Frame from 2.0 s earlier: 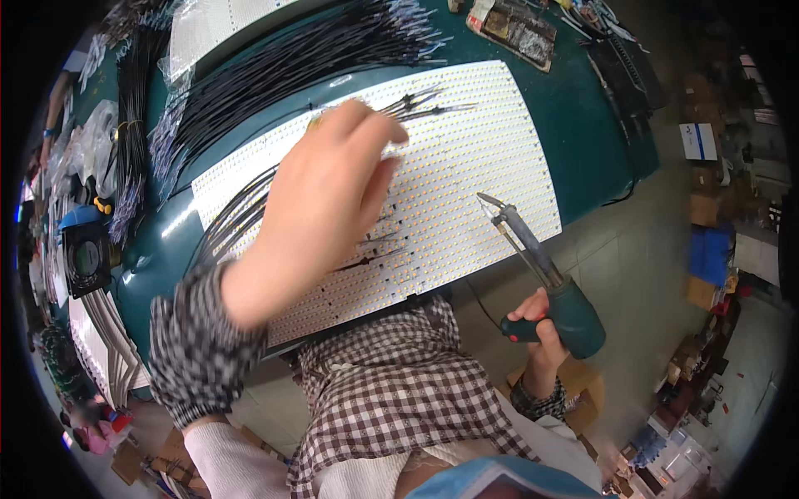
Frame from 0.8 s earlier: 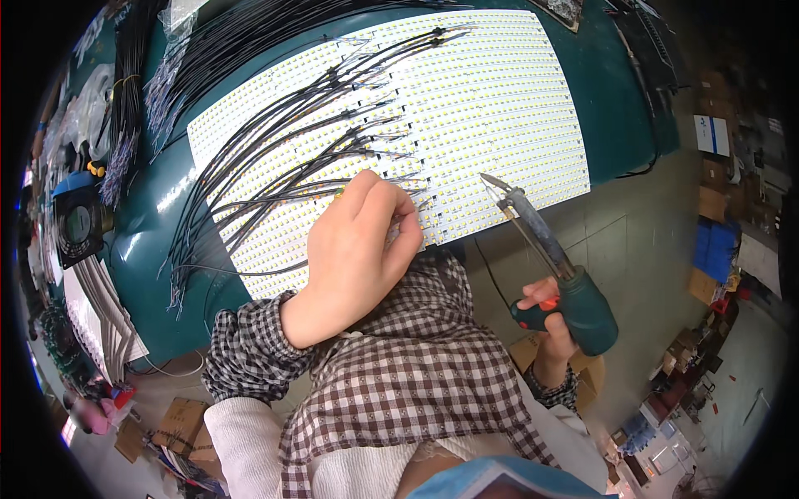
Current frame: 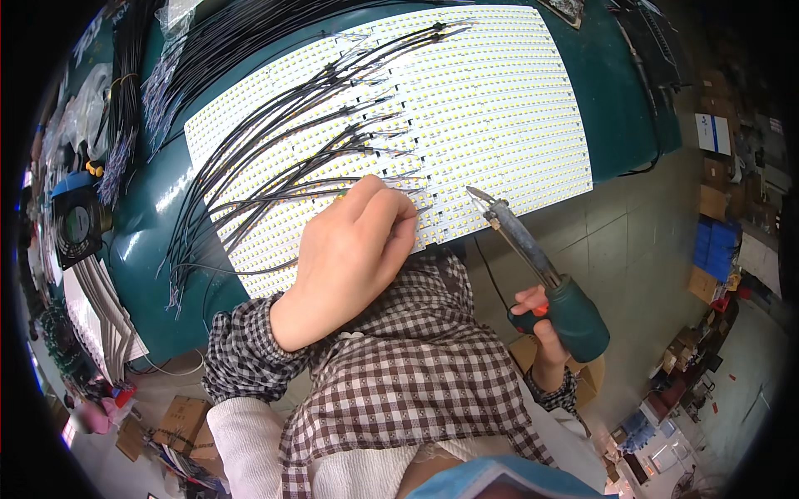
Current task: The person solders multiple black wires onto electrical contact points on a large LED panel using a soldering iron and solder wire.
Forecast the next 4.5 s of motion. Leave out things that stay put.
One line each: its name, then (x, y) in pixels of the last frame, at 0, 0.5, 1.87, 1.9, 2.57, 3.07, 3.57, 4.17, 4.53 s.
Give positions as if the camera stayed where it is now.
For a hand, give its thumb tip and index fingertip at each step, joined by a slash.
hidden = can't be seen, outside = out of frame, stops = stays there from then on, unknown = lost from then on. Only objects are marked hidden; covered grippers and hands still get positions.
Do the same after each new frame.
green-handled soldering iron: (552, 279) (552, 278) (522, 290) (522, 291) (516, 291) (521, 291) (516, 293) (521, 292) (529, 287)
left hand: (404, 223)/(400, 220) (400, 241)/(412, 221) (400, 245)/(416, 221) (400, 245)/(416, 221) (399, 244)/(415, 220) (399, 244)/(415, 220) (399, 245)/(415, 222) (399, 244)/(415, 221) (398, 233)/(408, 220)
right hand: (528, 329)/(530, 292) (527, 329)/(533, 290) (493, 333)/(512, 299) (493, 333)/(512, 299) (489, 330)/(510, 297) (489, 333)/(512, 298) (501, 317)/(512, 308) (491, 332)/(512, 299) (496, 329)/(513, 295)

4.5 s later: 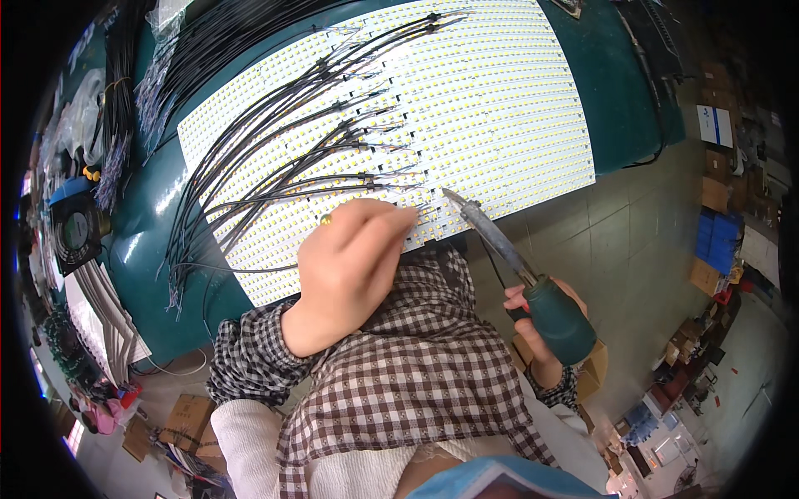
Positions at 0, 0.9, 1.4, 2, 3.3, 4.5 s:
green-handled soldering iron: (532, 281) (530, 285) (519, 285) (516, 287) (586, 240) (564, 281)
black wire: (291, 267) (296, 258) (296, 258) (298, 258) (303, 254) (303, 254)
black wire: (290, 86) (290, 86) (290, 86) (290, 86) (283, 103) (296, 237)
left hand: (398, 229)/(408, 215) (406, 211)/(399, 210) (408, 211)/(400, 210) (410, 212)/(405, 210) (426, 52)/(420, 39) (410, 227)/(410, 226)
right hand: (499, 324)/(515, 290) (500, 325)/(519, 292) (489, 326)/(515, 290) (487, 328)/(516, 290) (568, 287)/(564, 253) (545, 334)/(541, 293)

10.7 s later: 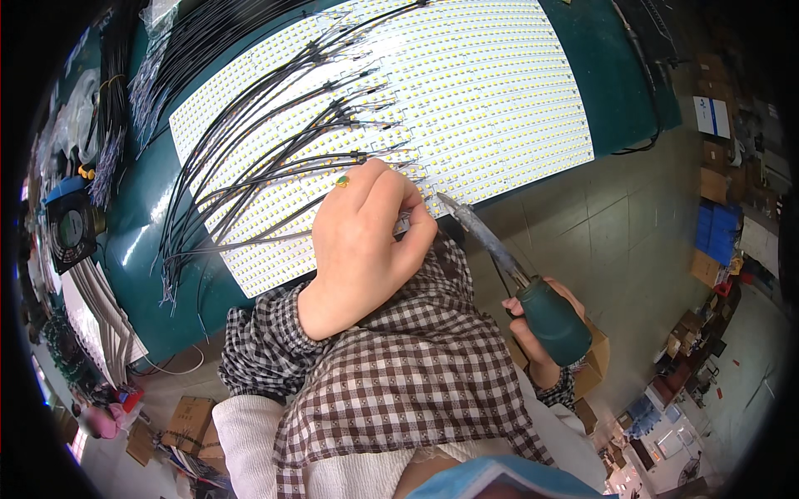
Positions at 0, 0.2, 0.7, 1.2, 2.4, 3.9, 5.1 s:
green-handled soldering iron: (524, 282) (531, 281) (566, 247) (574, 232) (547, 281) (521, 292) (545, 280)
black wire: (285, 69) (285, 69) (285, 69) (291, 74) (293, 218) stops
left hand: (409, 204)/(403, 206) (410, 205)/(405, 207) (391, 226)/(395, 209) (426, 20)/(407, 8) (409, 226)/(408, 221) (409, 221)/(410, 217) (410, 229)/(414, 221)
right hand: (494, 322)/(514, 292) (500, 320)/(518, 291) (545, 300)/(544, 264) (560, 277)/(551, 245) (520, 326)/(529, 295) (490, 330)/(517, 294) (513, 319)/(523, 296)

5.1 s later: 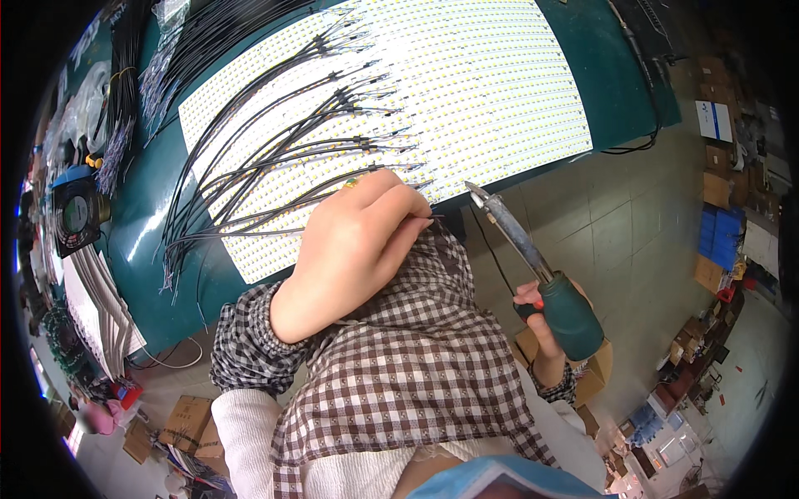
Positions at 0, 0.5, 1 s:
green-handled soldering iron: (547, 277) (548, 276) (532, 284)

